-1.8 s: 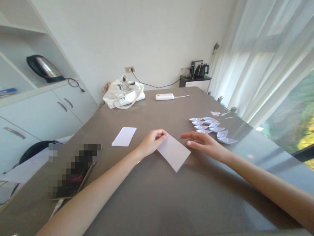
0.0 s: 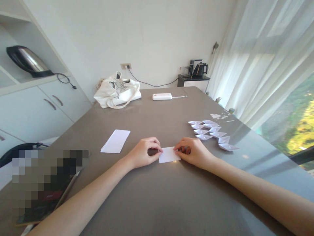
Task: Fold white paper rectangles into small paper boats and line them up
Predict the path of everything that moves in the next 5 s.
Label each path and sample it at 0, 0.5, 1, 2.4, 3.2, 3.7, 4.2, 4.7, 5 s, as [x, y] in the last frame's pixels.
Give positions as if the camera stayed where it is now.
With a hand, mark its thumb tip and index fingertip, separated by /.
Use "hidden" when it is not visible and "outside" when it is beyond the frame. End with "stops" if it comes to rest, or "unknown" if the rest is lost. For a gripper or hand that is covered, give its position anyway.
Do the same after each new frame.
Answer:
left hand: [161, 153]/[163, 154] [167, 166]/[168, 153] [166, 165]/[169, 155] [164, 152]/[159, 153] [160, 152]/[158, 152] [160, 153]/[158, 152] [165, 159]/[162, 151] [166, 156]/[160, 159] [165, 173]/[164, 160]
right hand: [178, 152]/[174, 151] [179, 151]/[175, 151] [180, 151]/[174, 149] [190, 149]/[178, 148] [180, 155]/[173, 152] [186, 154]/[179, 154] [181, 151]/[183, 150] [169, 173]/[171, 163] [175, 166]/[177, 167]

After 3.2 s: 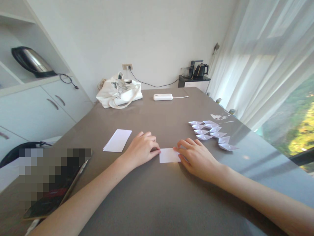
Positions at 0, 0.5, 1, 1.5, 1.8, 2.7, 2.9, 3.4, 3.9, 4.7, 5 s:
left hand: [161, 151]/[159, 151] [161, 152]/[159, 151] [166, 158]/[163, 151] [167, 155]/[161, 158] [166, 172]/[165, 159] [167, 154]/[165, 151] [166, 155]/[165, 151] [165, 154]/[165, 152] [164, 154]/[165, 152] [165, 156]/[166, 159] [168, 157]/[165, 160]
right hand: [180, 155]/[174, 152] [186, 153]/[179, 153] [181, 151]/[183, 149] [170, 171]/[172, 162] [176, 165]/[178, 166] [174, 152]/[172, 152] [173, 151]/[171, 153] [172, 153]/[171, 154] [171, 158]/[171, 160] [174, 161]/[169, 161] [174, 161]/[168, 161]

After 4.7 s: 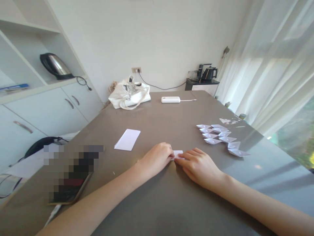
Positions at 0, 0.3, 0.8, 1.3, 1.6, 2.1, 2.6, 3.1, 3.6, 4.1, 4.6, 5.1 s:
white paper sheet: [178, 155] [178, 155] [178, 156] [178, 155] [176, 155] [175, 155] [176, 156] [180, 163] [176, 162] [181, 156] [183, 158] [183, 155]
left hand: [173, 157]/[174, 160] [176, 158]/[173, 161] [175, 158]/[174, 161] [178, 159]/[173, 159] [172, 159]/[168, 160] [171, 160]/[168, 160] [171, 160]/[168, 160] [170, 159]/[173, 157] [183, 176]/[180, 157] [182, 163]/[178, 148] [180, 157]/[181, 148] [179, 151]/[177, 148]
right hand: [182, 162]/[177, 162] [182, 163]/[176, 163] [190, 161]/[189, 166] [190, 169]/[185, 172] [192, 170]/[186, 172] [189, 165]/[184, 166] [192, 162]/[185, 165] [187, 156]/[178, 152] [184, 158]/[179, 156] [185, 155]/[180, 150] [180, 156]/[179, 154] [182, 152]/[181, 151]

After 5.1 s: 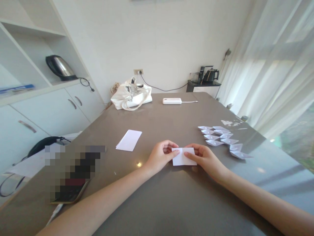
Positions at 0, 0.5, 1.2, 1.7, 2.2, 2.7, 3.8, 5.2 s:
white paper sheet: [184, 157] [183, 156] [187, 161] [187, 161] [186, 160] [187, 160] [188, 159] [188, 162]
left hand: [180, 152]/[178, 149] [179, 151]/[174, 150] [183, 155]/[178, 154] [186, 155]/[181, 154] [185, 152]/[182, 156] [187, 152]/[184, 156] [187, 153]/[183, 159] [188, 155]/[182, 162]

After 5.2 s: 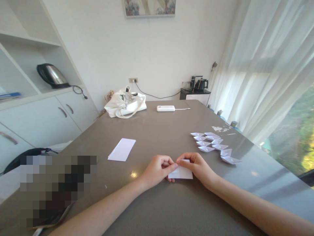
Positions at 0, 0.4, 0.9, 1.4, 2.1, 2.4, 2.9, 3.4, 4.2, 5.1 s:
white paper sheet: [181, 170] [181, 170] [182, 169] [181, 166] [178, 166] [177, 165] [176, 169] [173, 166] [173, 166] [177, 167]
left hand: [180, 164]/[175, 171] [179, 162]/[173, 171] [178, 163]/[171, 174] [176, 163]/[170, 173] [177, 161]/[172, 168] [176, 160]/[173, 167] [176, 159]/[173, 169] [174, 156]/[174, 165] [175, 158]/[175, 165] [175, 158]/[173, 162]
right hand: [176, 160]/[177, 165] [176, 161]/[177, 165] [177, 159]/[178, 163] [177, 157]/[177, 161] [176, 160]/[177, 161] [178, 157]/[180, 154] [181, 161]/[179, 161] [179, 163]/[176, 164] [176, 161]/[176, 168] [176, 165]/[179, 169]

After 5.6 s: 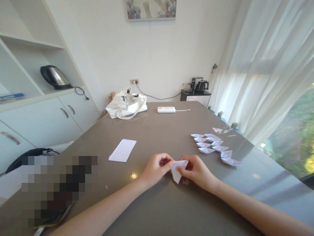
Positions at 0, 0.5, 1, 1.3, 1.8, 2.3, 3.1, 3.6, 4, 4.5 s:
white paper sheet: [178, 169] [178, 168] [176, 171] [176, 172] [178, 165] [178, 169] [176, 158] stops
left hand: [176, 162]/[174, 166] [175, 162]/[172, 165] [175, 161]/[169, 165] [174, 160]/[170, 165] [175, 160]/[172, 166] [177, 165]/[172, 169] [178, 167]/[174, 158] stops
right hand: [175, 168]/[179, 172] [174, 167]/[173, 170] [173, 171]/[174, 173] [173, 175]/[174, 177] [176, 163]/[176, 167] [176, 164]/[178, 169] [178, 164]/[177, 161] [177, 165]/[176, 162] [177, 165]/[176, 160] [178, 166]/[177, 159]

